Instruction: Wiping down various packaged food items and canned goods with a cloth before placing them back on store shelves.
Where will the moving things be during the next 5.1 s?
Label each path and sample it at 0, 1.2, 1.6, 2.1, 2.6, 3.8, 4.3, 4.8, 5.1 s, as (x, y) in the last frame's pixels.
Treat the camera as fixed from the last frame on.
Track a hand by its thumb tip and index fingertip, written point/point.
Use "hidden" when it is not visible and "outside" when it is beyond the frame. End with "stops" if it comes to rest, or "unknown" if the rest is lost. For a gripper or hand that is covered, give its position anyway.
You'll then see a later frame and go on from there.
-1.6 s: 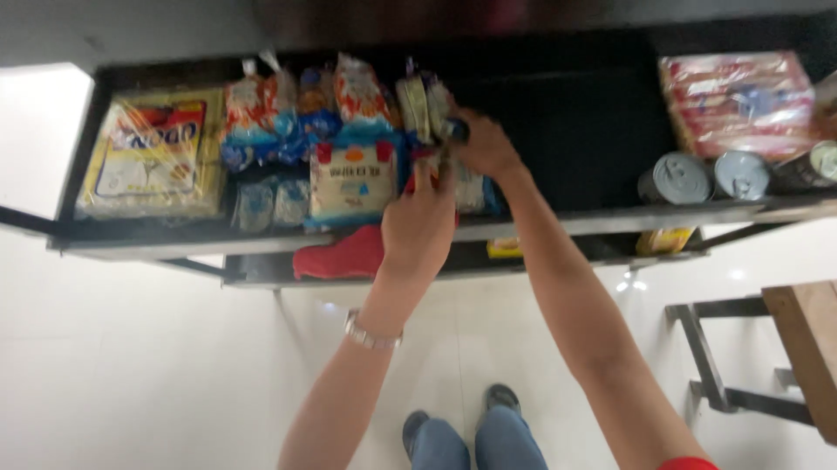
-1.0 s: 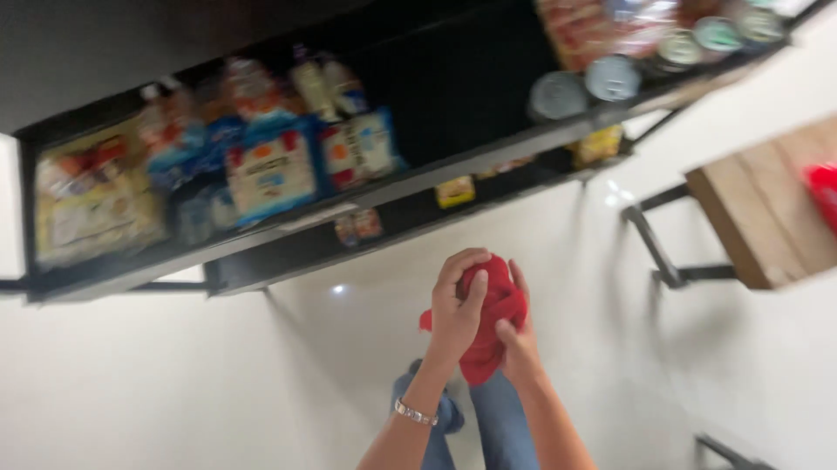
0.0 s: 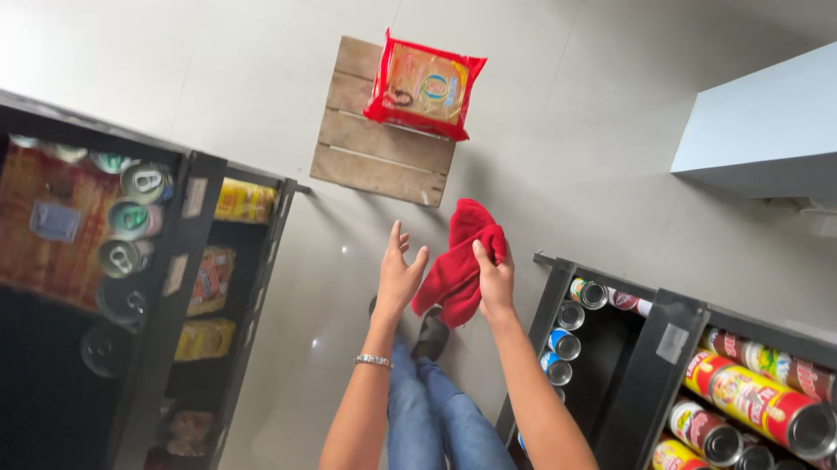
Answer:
red cloth: (460, 261) (450, 74) (516, 53) outside outside outside outside outside outside
red Super Q noodle pack: (425, 87) (459, 111) (449, 133) (590, 88) (627, 99) outside outside (480, 67) (506, 17)
left hand: (427, 250)/(397, 222) (436, 94)/(418, 77) (446, 110)/(441, 95) (641, 14)/outside (728, 14)/outside outside outside outside (350, 13)/outside
right hand: (478, 243)/(483, 228) (442, 114)/(454, 76) (511, 79)/(525, 48) outside outside outside outside outside (463, 25)/outside

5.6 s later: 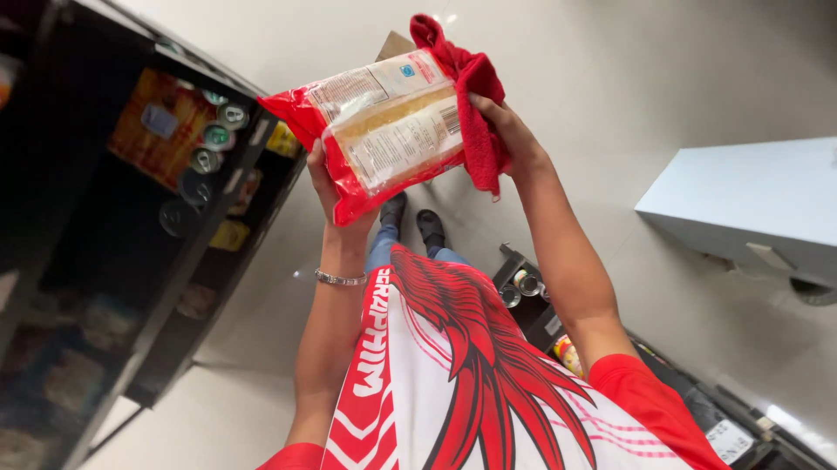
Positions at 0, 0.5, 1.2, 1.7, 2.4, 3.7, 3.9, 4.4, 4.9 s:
red cloth: (473, 104) (418, 176) (298, 322) (258, 430) (259, 404) (259, 270) (212, 273) (138, 245) (109, 256)
red Super Q noodle pack: (379, 131) (317, 218) (232, 375) (201, 441) (186, 462) (191, 328) (117, 337) (72, 288) (58, 293)
left hand: (313, 145)/(347, 111) (261, 238)/(272, 198) (212, 396)/(210, 360) (204, 428)/(208, 397) (227, 427)/(205, 424) unknown
right hand: (477, 94)/(463, 84) (393, 177)/(372, 179) (316, 362)/(264, 339) (246, 454)/(219, 427) (247, 420)/(223, 403) (257, 288)/(247, 264) (203, 280)/(193, 254) (123, 247)/(119, 223) (134, 259)/(92, 240)

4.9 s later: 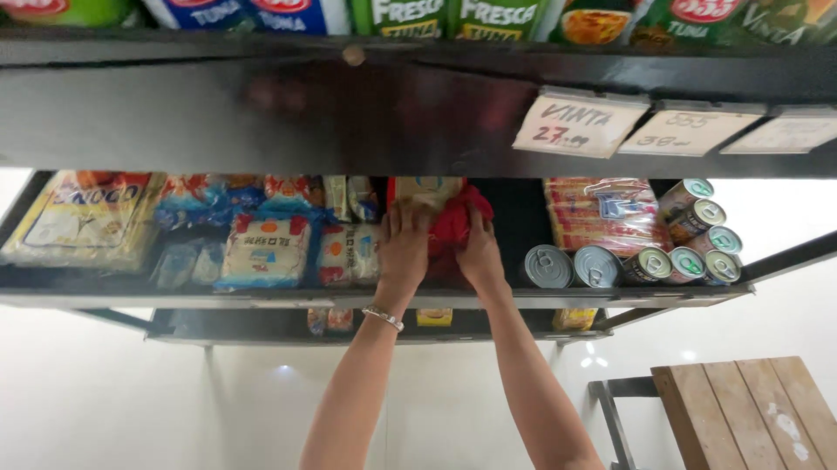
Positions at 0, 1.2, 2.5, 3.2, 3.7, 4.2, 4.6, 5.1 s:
red cloth: (456, 222) outside outside outside outside (54, 230) (95, 251) (102, 252)
red Super Q noodle pack: (424, 196) (263, 218) stops
red Super Q noodle pack: hidden (273, 267) (273, 267) (273, 267) (273, 267) (273, 267) (272, 275) (286, 279)
left hand: (421, 238)/(422, 210) outside outside outside outside (48, 195)/(76, 183) (129, 230)/(152, 227) (151, 236)/(169, 231)
right hand: (460, 245)/(475, 202) outside outside outside outside (38, 232)/(67, 235) (83, 250)/(108, 261) (99, 249)/(124, 257)

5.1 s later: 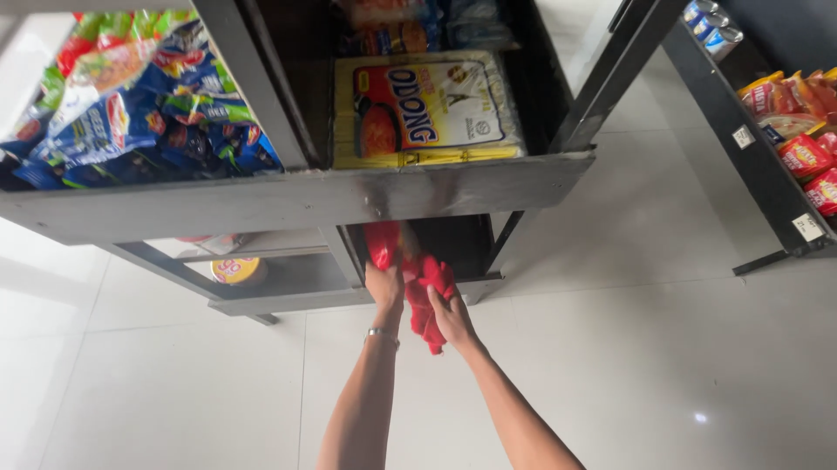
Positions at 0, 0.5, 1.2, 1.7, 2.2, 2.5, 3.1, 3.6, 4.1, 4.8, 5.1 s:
red cloth: (429, 300) (494, 354) hidden hidden hidden hidden outside hidden outside outside outside
red Super Q noodle pack: (390, 245) (412, 315) (602, 376) (810, 378) (809, 396) (788, 293) outside (818, 160) (678, 101) outside outside
left hand: (400, 249)/(383, 254) (396, 347)/(390, 337) unknown
right hand: (431, 286)/(432, 272) (485, 372)/(502, 340) unknown

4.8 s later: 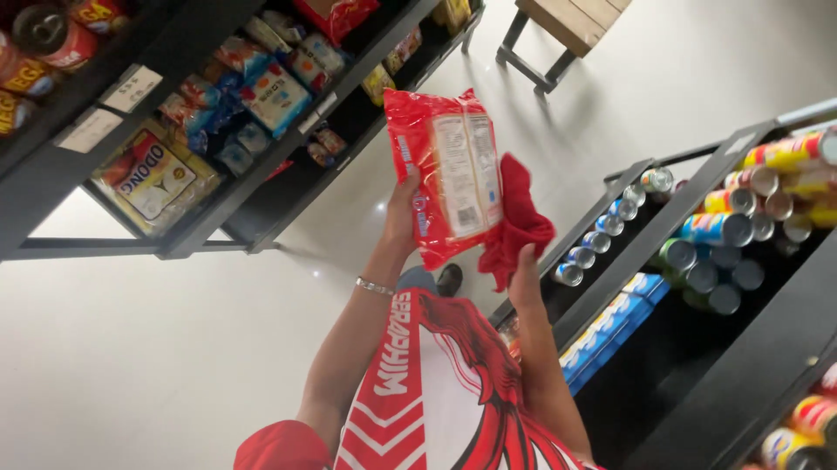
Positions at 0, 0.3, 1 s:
red cloth: (517, 225) (541, 128) (496, 56)
red Super Q noodle pack: (447, 174) (495, 118) outside
left hand: (413, 169)/(435, 163) (479, 114)/(471, 103) (453, 25)/(400, 22)
right hand: (518, 241)/(502, 222) (494, 195)/(533, 126) outside

